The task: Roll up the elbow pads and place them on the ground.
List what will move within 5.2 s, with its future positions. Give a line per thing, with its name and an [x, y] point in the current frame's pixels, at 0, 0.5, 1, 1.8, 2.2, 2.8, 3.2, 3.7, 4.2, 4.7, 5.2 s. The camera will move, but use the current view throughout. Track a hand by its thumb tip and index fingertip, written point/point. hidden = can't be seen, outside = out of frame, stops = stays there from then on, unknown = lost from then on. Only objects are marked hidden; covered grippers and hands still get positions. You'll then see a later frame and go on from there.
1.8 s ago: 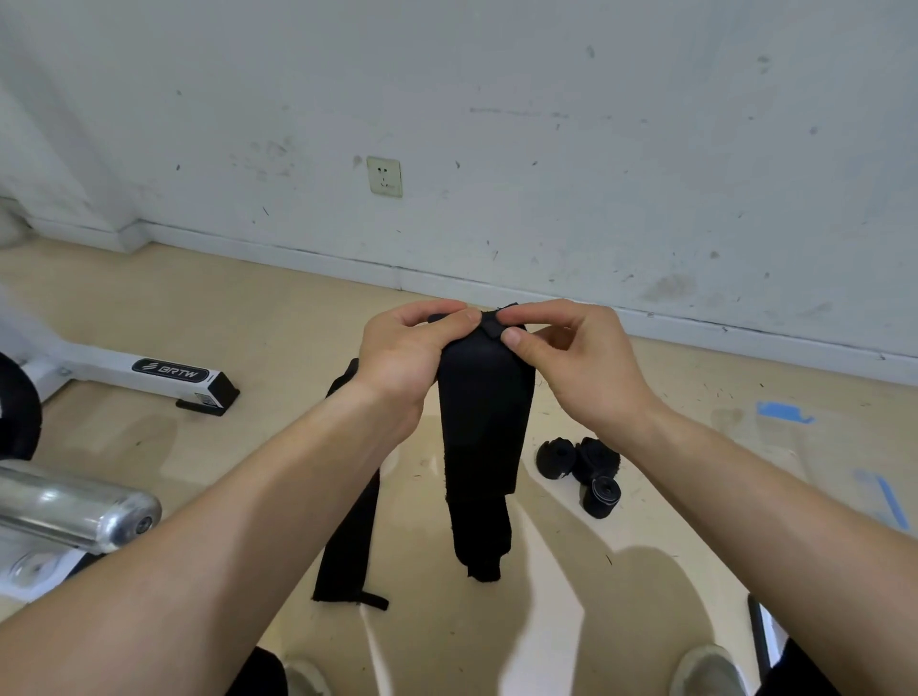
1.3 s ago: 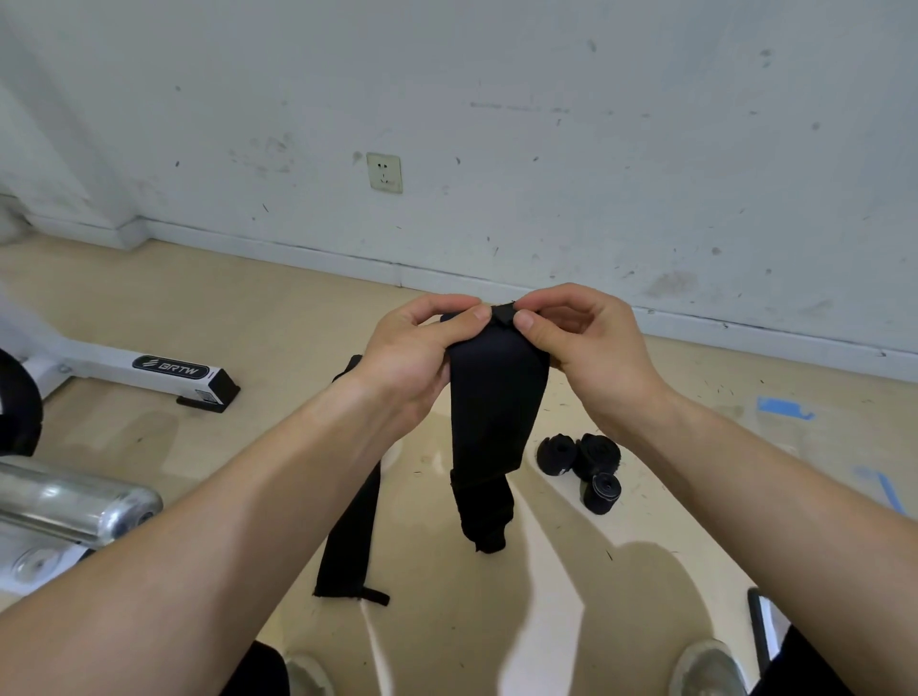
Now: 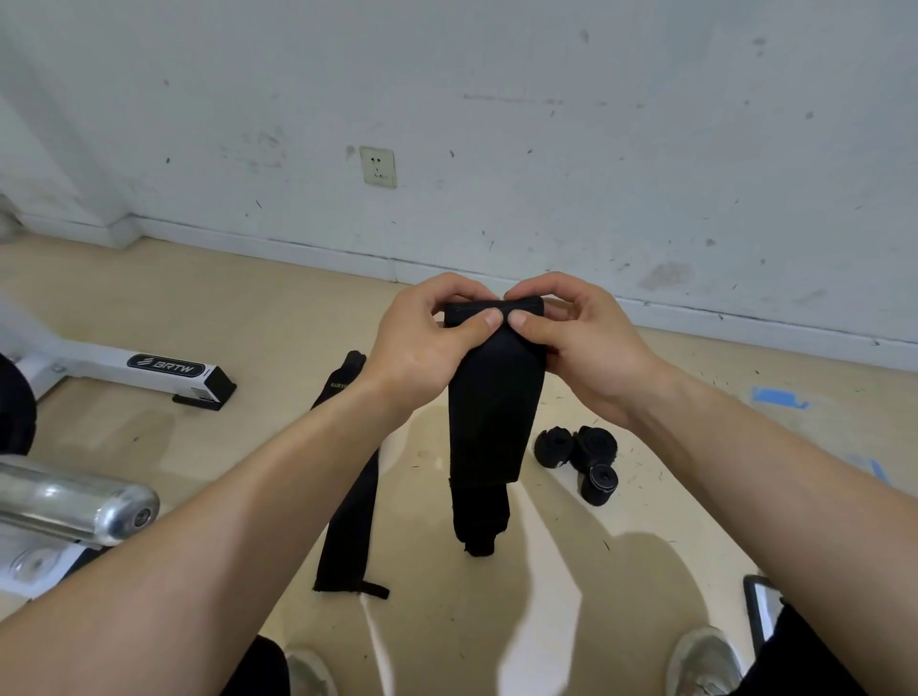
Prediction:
wide black elastic wrap with two velcro tabs: [492, 409] [502, 409] [504, 410] [497, 414] [508, 409] [497, 427] [510, 404] [507, 417] [495, 401] [510, 422] [498, 413]
left hand: [494, 313]/[497, 303] [503, 314]/[504, 299] [508, 331]/[499, 308] [502, 322]/[497, 304] [506, 338]/[507, 317] [508, 325]/[508, 314] [507, 334]/[497, 319] [496, 313]/[502, 319] [486, 330]/[491, 324] [502, 325]/[506, 305] [499, 322]/[507, 309]
right hand: [512, 321]/[506, 304] [520, 293]/[515, 299] [516, 325]/[525, 304] [514, 307]/[511, 311] [512, 323]/[523, 316] [518, 330]/[521, 320] [520, 319]/[516, 310] [527, 317]/[528, 295] [523, 319]/[512, 325] [531, 333]/[534, 310] [524, 343]/[524, 313]

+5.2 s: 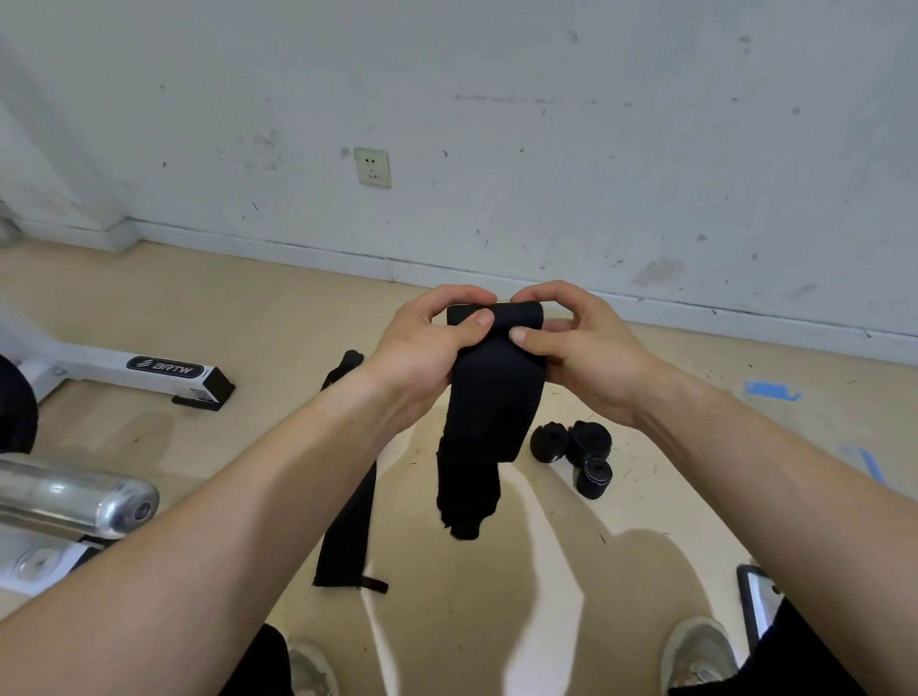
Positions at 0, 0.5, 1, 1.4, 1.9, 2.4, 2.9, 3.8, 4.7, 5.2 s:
wide black elastic wrap with two velcro tabs: [488, 405] [504, 407] [502, 410] [500, 399] [507, 414] [501, 403] [504, 406] [486, 407] [499, 399] [494, 406]
left hand: [487, 316]/[494, 304] [489, 329]/[477, 305] [489, 307]/[503, 322] [486, 324]/[483, 302] [495, 343]/[496, 335] [489, 320]/[496, 312] [495, 335]/[493, 302] [490, 334]/[481, 309] [492, 319]/[485, 304] [492, 337]/[485, 327]
right hand: [512, 337]/[512, 307] [511, 319]/[505, 307] [515, 330]/[511, 308] [508, 310]/[494, 316] [516, 328]/[511, 312] [516, 327]/[512, 305] [518, 307]/[504, 315] [514, 306]/[509, 306] [512, 321]/[515, 300] [515, 317]/[512, 303]

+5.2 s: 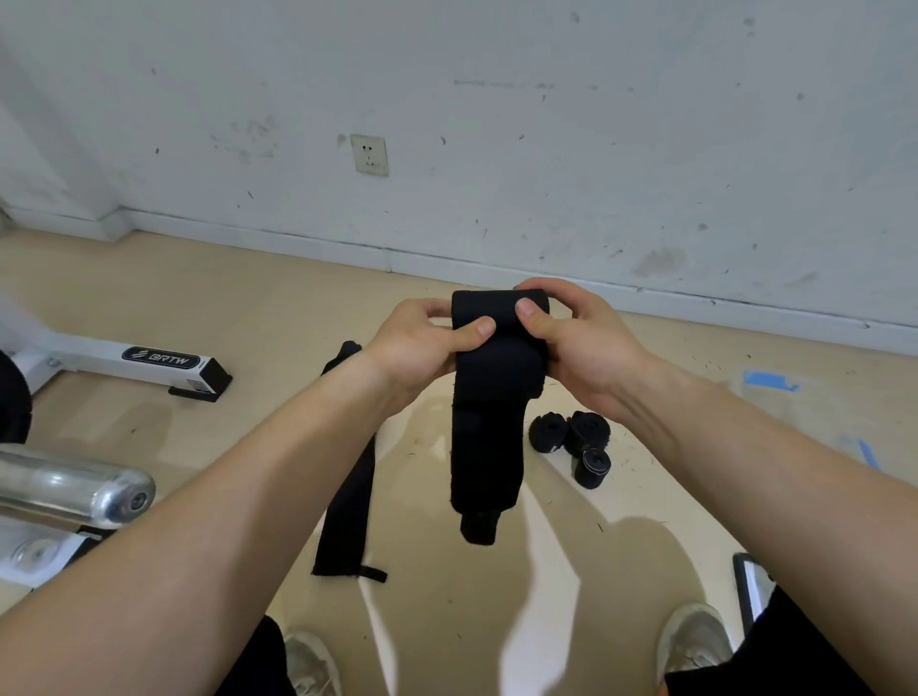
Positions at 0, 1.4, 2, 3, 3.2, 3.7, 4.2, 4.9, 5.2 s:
wide black elastic wrap with two velcro tabs: [493, 395] [490, 400] [505, 404] [503, 422] [497, 421] [497, 401] [493, 398] [500, 403] [503, 418]
left hand: [491, 326]/[484, 315] [485, 306]/[477, 278] [487, 294]/[497, 304] [487, 307]/[512, 319] [480, 307]/[496, 324] [465, 300]/[458, 298] [474, 316]/[454, 283] [502, 351]/[473, 307] [502, 368]/[491, 343]
right hand: [515, 305]/[511, 291] [515, 287]/[503, 280] [517, 311]/[514, 282] [511, 330]/[514, 298] [508, 335]/[510, 299] [493, 354]/[494, 335] [503, 370]/[485, 337] [520, 308]/[496, 338] [503, 318]/[505, 331]

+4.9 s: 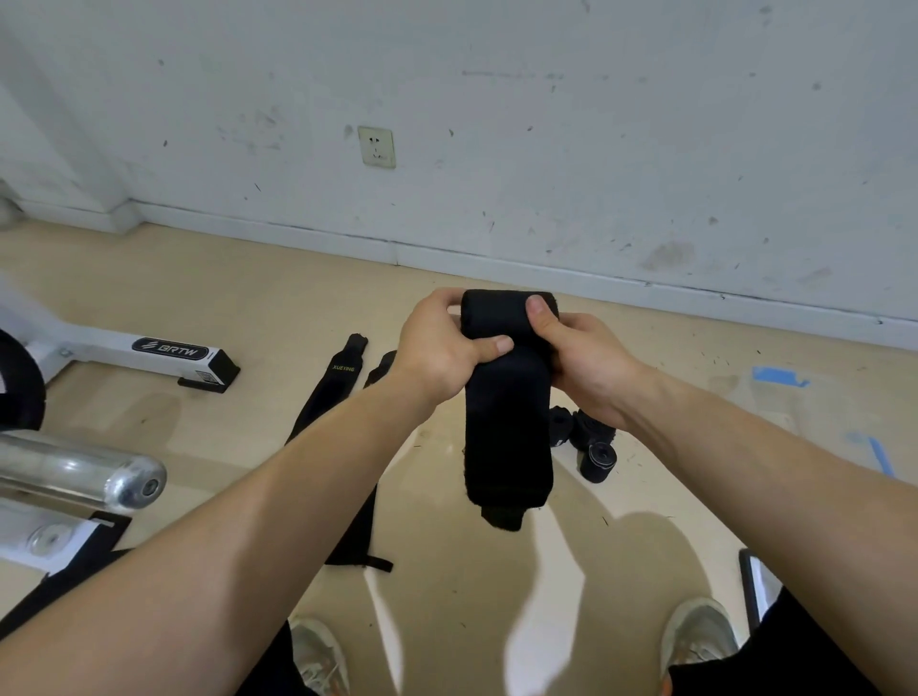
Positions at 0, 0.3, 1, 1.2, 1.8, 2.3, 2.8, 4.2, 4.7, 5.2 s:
wide black elastic wrap with two velcro tabs: [508, 395] [510, 410] [512, 381] [510, 391] [515, 378] [515, 377] [499, 361] [510, 376] [496, 379] [482, 345]
left hand: [510, 343]/[481, 299] [509, 360]/[499, 335] [493, 314]/[477, 296] [498, 330]/[478, 288] [511, 338]/[494, 312] [505, 299]/[508, 314] [478, 281]/[481, 295] [507, 353]/[490, 317] [496, 298]/[501, 322] [465, 279]/[452, 283]
right hand: [528, 299]/[504, 330] [512, 309]/[513, 323] [503, 356]/[510, 329] [511, 357]/[500, 328] [521, 301]/[512, 298] [512, 319]/[518, 292] [495, 341]/[499, 345] [520, 300]/[504, 334] [506, 330]/[514, 322] [494, 350]/[496, 347]

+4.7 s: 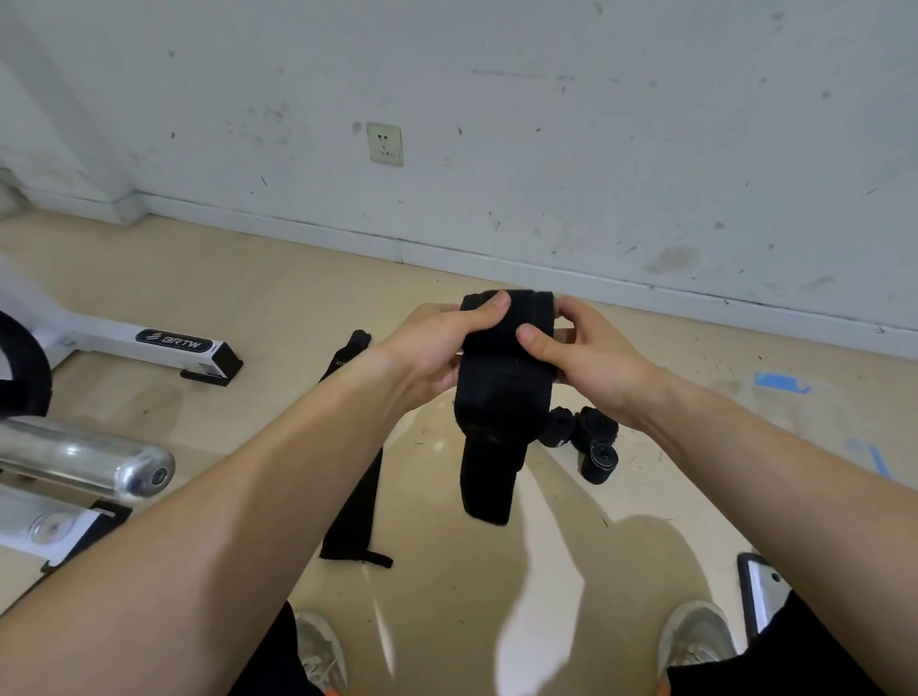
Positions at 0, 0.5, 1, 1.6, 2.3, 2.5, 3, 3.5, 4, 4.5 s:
wide black elastic wrap with two velcro tabs: [505, 377] [491, 344] [504, 342] [517, 356] [467, 315] [456, 308] [474, 316] [530, 334] stops
left hand: [507, 297]/[510, 321] [477, 277]/[462, 281] [500, 305]/[468, 273] [522, 330]/[497, 286] [450, 270]/[452, 280] [441, 272]/[441, 281] [474, 299]/[448, 290] [511, 330]/[506, 310] [533, 330]/[524, 298] [535, 344]/[523, 295]
right hand: [516, 328]/[523, 321] [503, 348]/[505, 345] [512, 336]/[515, 343] [533, 285]/[510, 316] [503, 373]/[516, 358] [502, 359]/[513, 348] [530, 343]/[503, 316] [543, 282]/[548, 292] [552, 278]/[559, 294] [547, 291]/[559, 302]

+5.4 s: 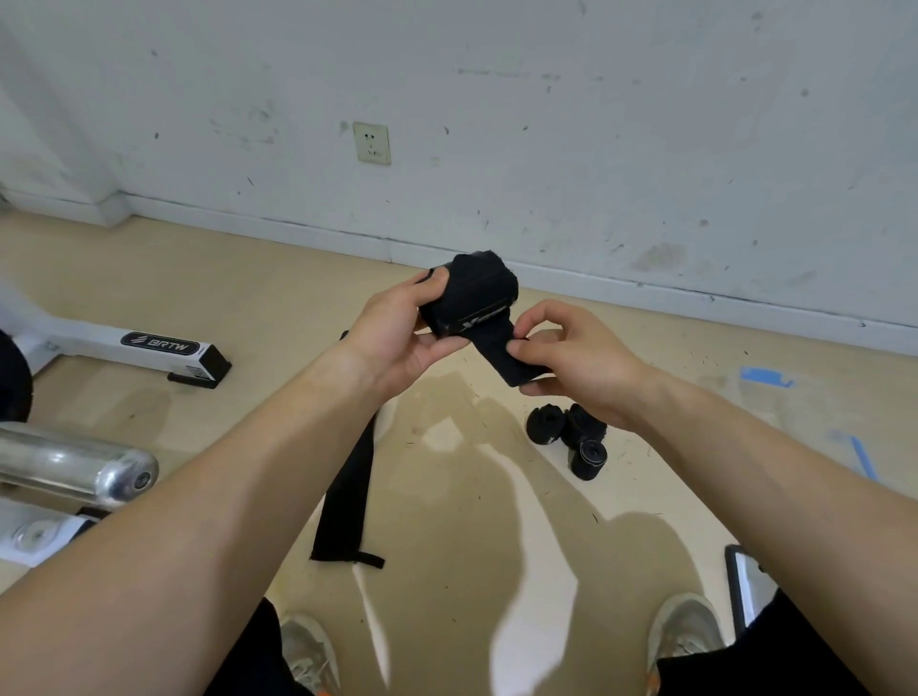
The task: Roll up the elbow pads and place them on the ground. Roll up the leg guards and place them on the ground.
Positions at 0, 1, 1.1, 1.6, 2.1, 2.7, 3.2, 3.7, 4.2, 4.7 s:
wide black elastic wrap with two velcro tabs: [472, 299] [549, 390] [540, 387] [516, 379] [521, 406] [542, 466] [553, 457] stops
black wrap with yellow logo: [346, 495] [346, 495] [346, 495] [346, 495] [346, 495] [346, 495] [346, 495] [346, 495] [346, 495] [345, 426]
left hand: [448, 276]/[462, 276] [527, 359]/[531, 351] [529, 365]/[527, 358] [509, 354]/[515, 352] [523, 379]/[514, 384] [515, 456]/[511, 456] [533, 457]/[533, 453] [534, 471]/[535, 461] [360, 504]/[358, 496] [344, 535]/[339, 538]
right hand: [509, 346]/[518, 341] [532, 311]/[548, 301] [535, 319]/[547, 310] [506, 332]/[511, 351] [533, 346]/[512, 379] [527, 470]/[553, 451] [549, 473]/[563, 459] [545, 473]/[565, 473] [420, 509]/[425, 505] [366, 525]/[380, 517]

